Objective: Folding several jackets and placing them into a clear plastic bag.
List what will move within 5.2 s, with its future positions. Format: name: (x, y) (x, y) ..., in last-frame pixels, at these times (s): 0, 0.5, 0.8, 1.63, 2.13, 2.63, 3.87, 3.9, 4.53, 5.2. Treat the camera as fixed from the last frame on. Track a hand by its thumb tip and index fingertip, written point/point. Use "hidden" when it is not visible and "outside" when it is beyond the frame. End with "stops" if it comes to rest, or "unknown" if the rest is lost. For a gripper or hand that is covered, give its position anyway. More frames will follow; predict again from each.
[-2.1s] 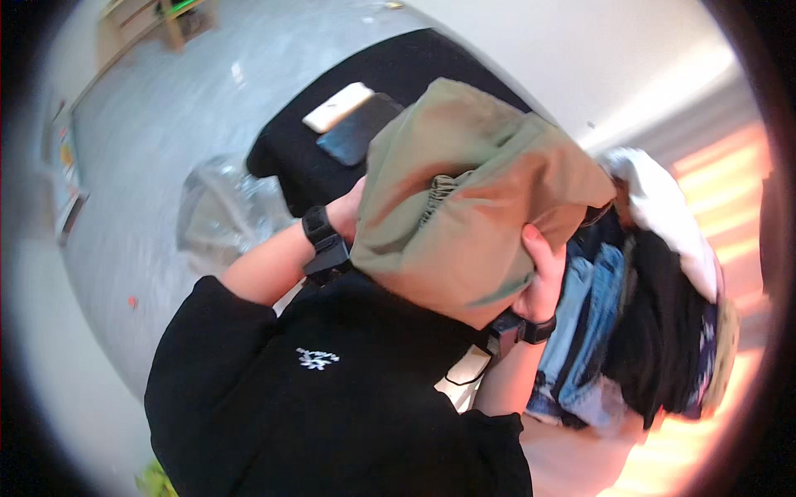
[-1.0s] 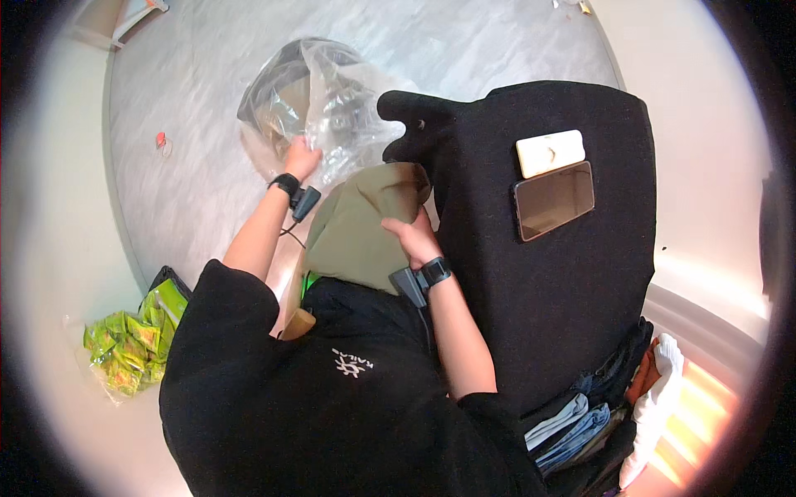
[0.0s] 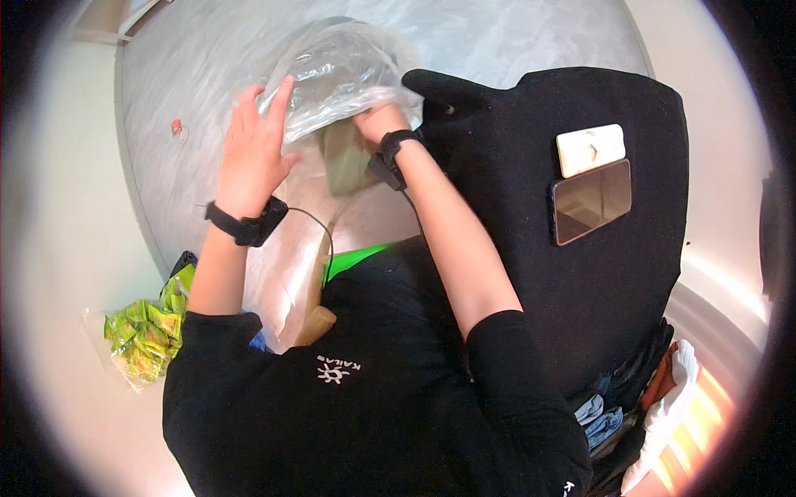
folded olive green jacket: (345, 143) (350, 117) (365, 112) (381, 66) stops
large clear plastic bag: (336, 106) (341, 100) (347, 108) (323, 103) (313, 83) (300, 14) (329, 71) (329, 71) (355, 73) (336, 25)
left hand: (285, 142)/(288, 81) (252, 122)/(253, 121) (265, 121)/(257, 122) (207, 87)/(208, 87) (166, 61)/(173, 57) (112, 28)/(116, 28) (327, 180)/(332, 173) (330, 187)/(334, 179) (272, 57)/(258, 43) outside
right hand: (359, 116)/(362, 99) (400, 91)/(408, 84) (432, 83)/(434, 75) (377, 116)/(396, 119) (393, 135)/(390, 136) (437, 15)/(430, 11) (403, 150)/(444, 127) (399, 153)/(443, 130) (378, 117)/(381, 123) (497, 24)/(494, 31)

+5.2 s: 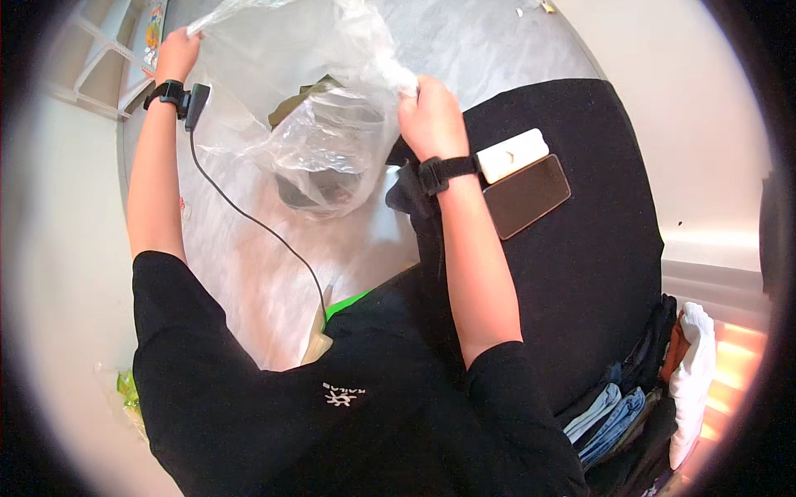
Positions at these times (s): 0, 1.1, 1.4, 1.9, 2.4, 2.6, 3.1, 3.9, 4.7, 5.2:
large clear plastic bag: (305, 109) (305, 133) (312, 138) (333, 135) (360, 158) (356, 163) (336, 130) (308, 134) (336, 162) (336, 167)
left hand: (198, 32)/(189, 33) (370, 235)/(364, 215) (366, 217)/(359, 189) (367, 119)/(370, 94) (395, 77)/(401, 66) (345, 132)/(347, 85) (290, 36)/(278, 11) (353, 168)/(354, 159) (322, 163)/(324, 141) (275, 123)/(267, 110)
right hand: (412, 85)/(414, 90) (389, 239)/(383, 220) (407, 306)/(399, 290) (414, 324)/(407, 312) (409, 326)/(401, 315) (411, 322)/(404, 310) (411, 322)/(404, 311) (402, 337)/(395, 326) (412, 320)/(405, 309) (414, 319)/(408, 309)

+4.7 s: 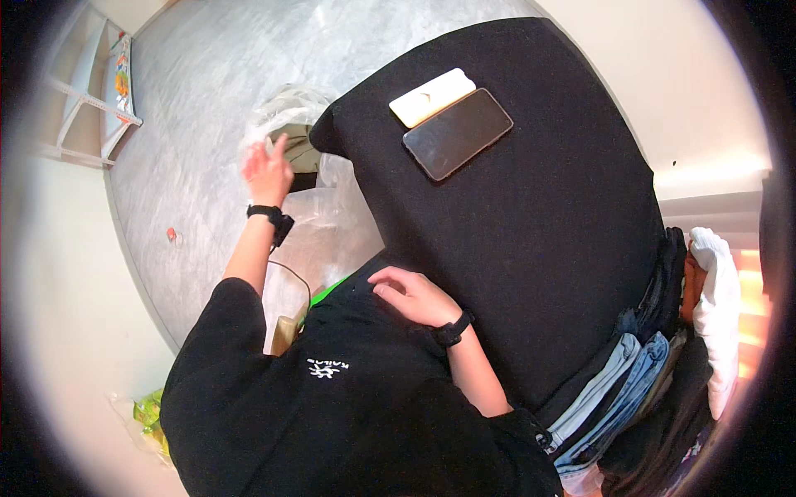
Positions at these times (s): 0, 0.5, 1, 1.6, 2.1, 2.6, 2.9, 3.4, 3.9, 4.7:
large clear plastic bag: (296, 155) (303, 163) (295, 121) (293, 138) (295, 119) stops
left hand: (283, 159)/(281, 138) (239, 133)/(232, 124) (238, 54)/(231, 28) (273, 94)/(272, 74) (296, 143)/(291, 130) (293, 143)/(293, 137) (299, 106)/(303, 109) (283, 97)/(289, 94) (302, 2)/outside (564, 229)/(568, 233)
right hand: (380, 291)/(374, 282) (383, 289)/(378, 282) (380, 295)/(376, 288) (377, 292)/(372, 285) (373, 291)/(369, 284) (374, 287)/(370, 279) (377, 287)/(373, 282) (374, 285)/(370, 280) (395, 304)/(391, 293) (582, 482)/(604, 477)

